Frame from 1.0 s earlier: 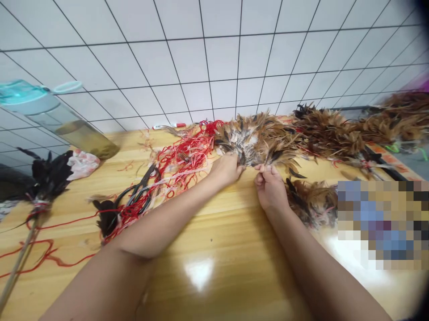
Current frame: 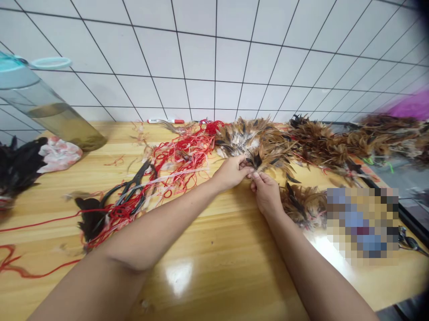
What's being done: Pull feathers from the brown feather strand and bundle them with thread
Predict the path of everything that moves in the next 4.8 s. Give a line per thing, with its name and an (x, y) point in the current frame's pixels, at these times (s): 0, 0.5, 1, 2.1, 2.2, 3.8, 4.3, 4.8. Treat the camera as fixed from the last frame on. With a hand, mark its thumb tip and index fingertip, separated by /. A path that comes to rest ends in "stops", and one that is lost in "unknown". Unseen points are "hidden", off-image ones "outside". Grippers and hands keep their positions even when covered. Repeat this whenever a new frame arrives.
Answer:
left hand: (253, 170)/(253, 168) (258, 174)/(254, 169) (219, 152)/(224, 152) (234, 156)/(235, 156) (230, 156)/(232, 157) (233, 160)/(225, 160) (225, 167)/(224, 166) (233, 163)/(228, 165)

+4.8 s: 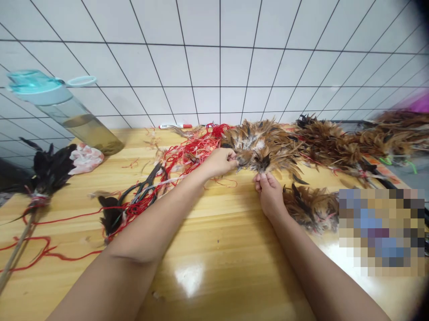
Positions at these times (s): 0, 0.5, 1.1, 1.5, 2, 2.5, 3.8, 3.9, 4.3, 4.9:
small brown feather bundle: (262, 163) (261, 165) (261, 165) (259, 166) (259, 167) (257, 167) (255, 163) (254, 160) (257, 164) (258, 171)
left hand: (238, 164)/(234, 166) (259, 174)/(255, 175) (259, 174)/(254, 175) (261, 175)/(255, 171) (260, 176)/(252, 169) (257, 175)/(254, 178) (256, 169)/(250, 173) (254, 166)/(248, 171) (255, 174)/(250, 177) (255, 180)/(246, 184)
right hand: (260, 171)/(257, 180) (258, 172)/(258, 181) (258, 174)/(258, 184) (254, 176)/(256, 183) (253, 177)/(253, 185) (253, 177)/(252, 187) (253, 178)/(251, 182) (254, 176)/(252, 178) (253, 178)/(251, 183) (256, 183)/(253, 182)

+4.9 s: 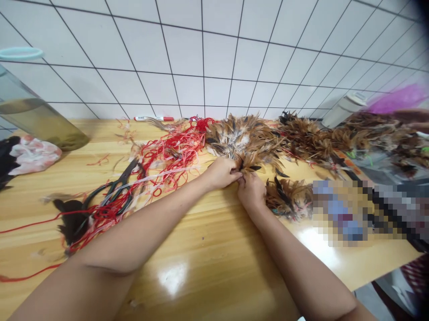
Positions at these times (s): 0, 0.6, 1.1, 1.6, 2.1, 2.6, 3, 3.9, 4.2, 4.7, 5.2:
left hand: (240, 175)/(231, 178) (241, 167)/(230, 173) (248, 172)/(242, 175) (248, 169)/(241, 171) (248, 170)/(239, 171) (252, 171)/(244, 172) (248, 177)/(242, 174) (242, 174)/(239, 168) (246, 176)/(240, 170) (247, 177)/(244, 169) (247, 176)/(246, 168)
right hand: (241, 177)/(238, 176) (239, 172)/(239, 179) (242, 173)/(241, 182) (241, 172)/(239, 179) (241, 171)/(239, 178) (246, 172)/(246, 180) (242, 172)/(243, 181) (237, 174)/(237, 180) (241, 173)/(241, 182) (243, 170)/(244, 179) (242, 168)/(246, 177)

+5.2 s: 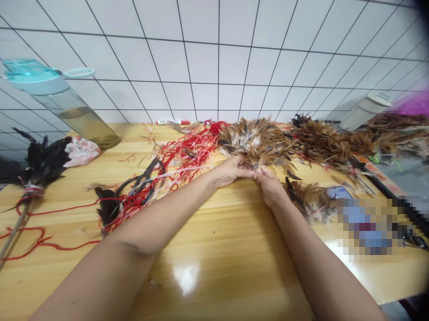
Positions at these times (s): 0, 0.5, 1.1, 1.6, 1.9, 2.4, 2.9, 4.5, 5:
small brown feather bundle: (255, 161) (256, 160) (257, 159) (252, 161) (255, 160) (243, 166) (246, 162) (238, 172) (239, 165)
pale pink thread: (181, 172) (181, 172) (187, 170) (191, 168) (190, 140) (232, 182) (239, 183) (226, 188) (237, 181)
left hand: (257, 176)/(257, 168) (261, 173)/(258, 167) (222, 148)/(223, 148) (195, 168)/(197, 168) (190, 144)/(189, 148) (227, 180)/(226, 183) (233, 186)/(231, 191) (225, 179)/(226, 184) (234, 185)/(235, 189)
right hand: (253, 168)/(257, 177) (253, 169)/(257, 174) (254, 166)/(257, 175) (251, 168)/(253, 178) (252, 167)/(256, 178) (243, 175)/(243, 186) (248, 173)/(248, 181) (232, 191)/(229, 199) (236, 180)/(242, 187)

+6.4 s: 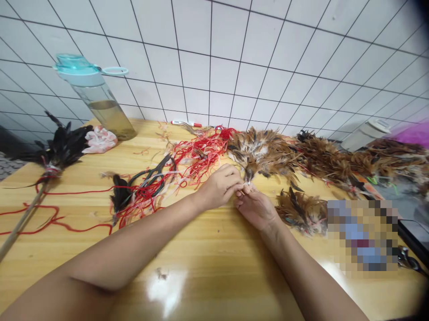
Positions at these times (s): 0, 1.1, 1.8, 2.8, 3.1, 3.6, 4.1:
small brown feather bundle: (250, 171) (246, 174) (243, 172) stops
pale pink thread: (247, 185) (244, 187) (242, 185) (237, 190) stops
left hand: (241, 185)/(241, 190) (238, 187)/(244, 185) (233, 187)/(240, 191) (237, 190)/(237, 189) (237, 191)/(236, 189) (237, 188)/(234, 187) (235, 188)/(238, 185)
right hand: (245, 188)/(249, 191) (239, 189)/(243, 194) (245, 184)/(242, 200) (243, 185)/(231, 193) (234, 192)/(231, 196) (232, 191)/(231, 194) (231, 191)/(235, 195)

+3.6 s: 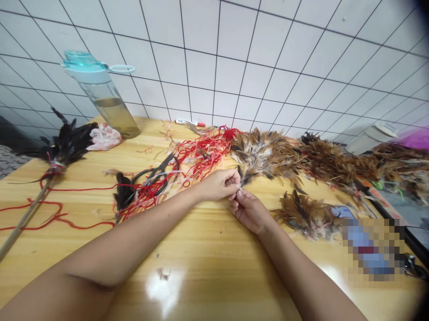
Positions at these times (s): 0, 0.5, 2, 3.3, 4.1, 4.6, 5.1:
left hand: (240, 189)/(238, 188) (238, 189)/(241, 186) (242, 199)/(239, 189) (243, 193)/(239, 191) (242, 186)/(244, 187) stops

